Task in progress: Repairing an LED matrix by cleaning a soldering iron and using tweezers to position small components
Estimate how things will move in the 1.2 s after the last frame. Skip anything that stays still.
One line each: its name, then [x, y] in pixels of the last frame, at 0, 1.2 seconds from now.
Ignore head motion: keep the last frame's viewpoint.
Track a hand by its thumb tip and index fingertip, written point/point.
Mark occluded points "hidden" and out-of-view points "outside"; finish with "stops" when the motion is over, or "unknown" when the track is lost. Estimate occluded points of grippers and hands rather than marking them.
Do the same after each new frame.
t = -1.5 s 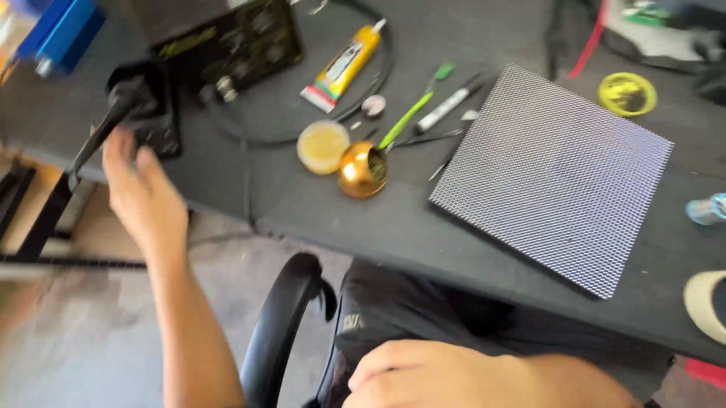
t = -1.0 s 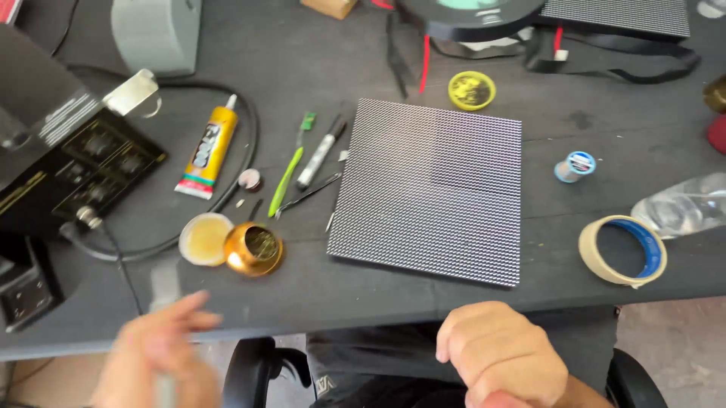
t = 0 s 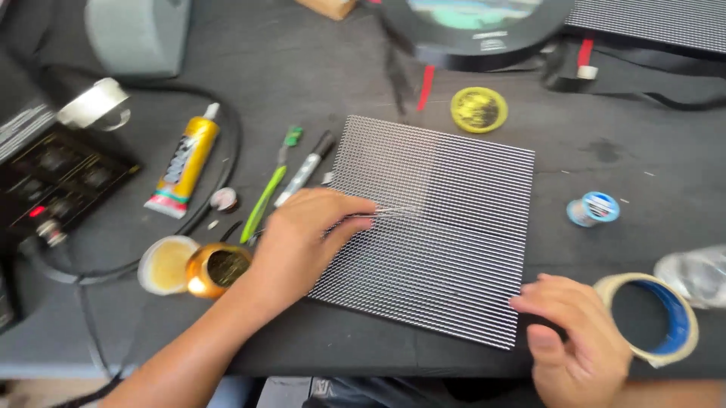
left hand: [369, 225]/[373, 211] [361, 210]/[369, 210]
right hand: [544, 327]/[519, 305] outside/[667, 402]

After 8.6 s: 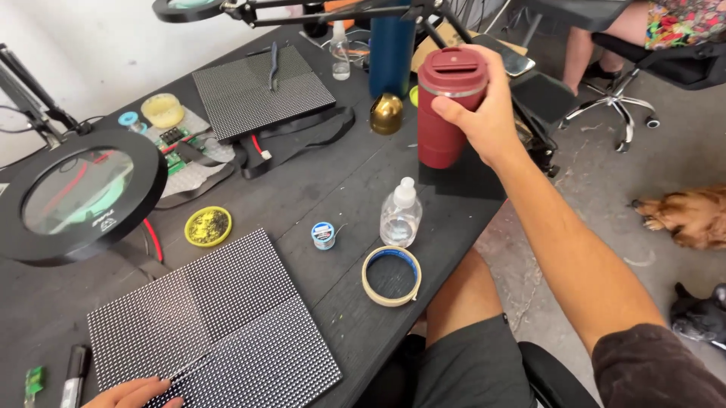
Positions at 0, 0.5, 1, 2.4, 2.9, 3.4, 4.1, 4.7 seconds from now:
silver curved-tip tweezers: hidden [179, 376] [179, 376] [174, 379] [137, 392] [130, 398] [123, 401] [204, 406]
red lidded tumbler: [449, 108] [399, 119] [397, 118] [386, 123] [324, 171] hidden hidden hidden
right hand: [436, 104]/[460, 52] [392, 124]/[405, 68] [392, 122]/[398, 70] [393, 111]/[401, 84] unknown

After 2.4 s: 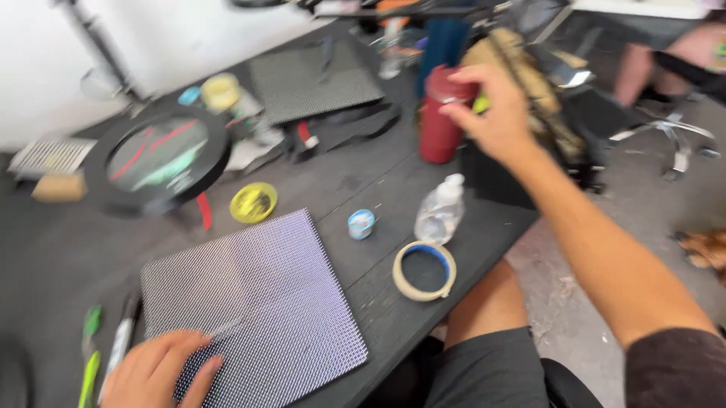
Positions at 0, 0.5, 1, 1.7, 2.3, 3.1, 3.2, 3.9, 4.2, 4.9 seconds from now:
silver curved-tip tweezers: [216, 334] [186, 339] [179, 343] [175, 344] [243, 361] [232, 364] [228, 365] [189, 346] [184, 347] [200, 347]
red lidded tumbler: [446, 114] [379, 155] hidden hidden hidden hidden hidden hidden hidden hidden
left hand: [215, 350]/[204, 336] [186, 355]/[180, 345] [177, 350]/[173, 343] [176, 351]/[168, 345] [241, 370]/[234, 359] [239, 376]/[223, 361] [237, 376]/[223, 363] [207, 342]/[208, 335] [202, 342]/[201, 331] [215, 339]/[219, 324]

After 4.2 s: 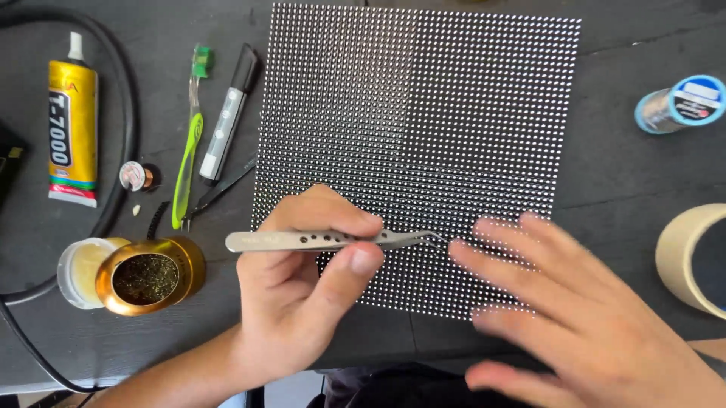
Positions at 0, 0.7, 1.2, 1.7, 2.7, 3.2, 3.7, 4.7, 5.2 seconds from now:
silver curved-tip tweezers: [335, 240] [358, 253] [374, 305] [401, 326] [411, 333] [420, 332] [375, 200] [499, 350] [511, 358]
left hand: [366, 248]/[367, 222] [389, 255]/[400, 226] [397, 337]/[401, 317] [415, 320]/[407, 338] [421, 322]/[417, 343] [428, 323]/[430, 343] [419, 229]/[417, 222] [527, 362]/[538, 330] [545, 368]/[541, 350]
right hand: [467, 382]/[484, 325] outside/[498, 354] [473, 362]/[490, 309] [475, 358]/[487, 277] [484, 358]/[496, 280] [502, 370]/[509, 284] [527, 395]/[541, 297] [532, 345]/[536, 268] [593, 294]/[569, 258]

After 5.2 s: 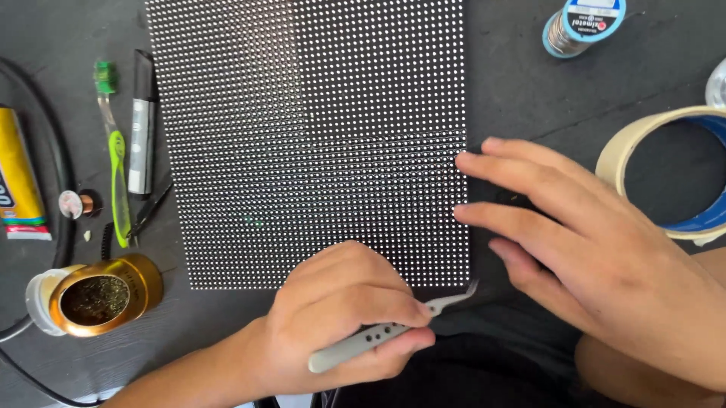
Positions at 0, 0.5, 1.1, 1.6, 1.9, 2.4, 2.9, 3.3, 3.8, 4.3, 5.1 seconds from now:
silver curved-tip tweezers: [392, 329] [446, 305] [459, 307] [459, 304] [467, 287] [468, 282] [470, 280] [470, 277] [469, 275] [470, 275] [464, 277]
left hand: [430, 333]/[420, 316] [441, 323]/[453, 315] [465, 314]/[461, 320] [465, 300]/[463, 294] [461, 289]/[463, 285] [460, 288]/[462, 284] [464, 282]/[459, 293] [464, 279]/[454, 294] [464, 282]/[450, 297] [463, 283]/[453, 298] [454, 280]/[445, 300]
right hand: [496, 245]/[464, 212] [457, 209]/[444, 180] [459, 198]/[450, 173] [461, 198]/[452, 173] [460, 198]/[452, 173] [460, 196]/[452, 171] [460, 196]/[452, 171] [458, 198]/[449, 169] [453, 203]/[449, 171] stops

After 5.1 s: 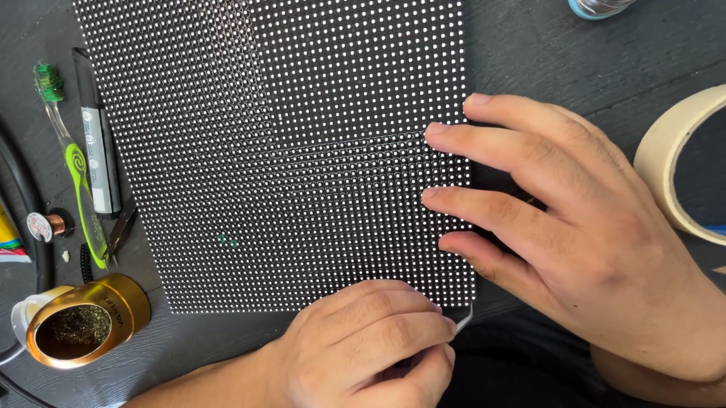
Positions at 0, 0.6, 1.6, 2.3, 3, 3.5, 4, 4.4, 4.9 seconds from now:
left hand: [446, 333]/[436, 356] [445, 332]/[441, 339] [447, 337]/[436, 357] [449, 336]/[434, 356] [448, 333]/[438, 352] [448, 334]/[443, 345] [449, 339]/[438, 358] [446, 336]/[436, 356] [448, 335]/[438, 350]

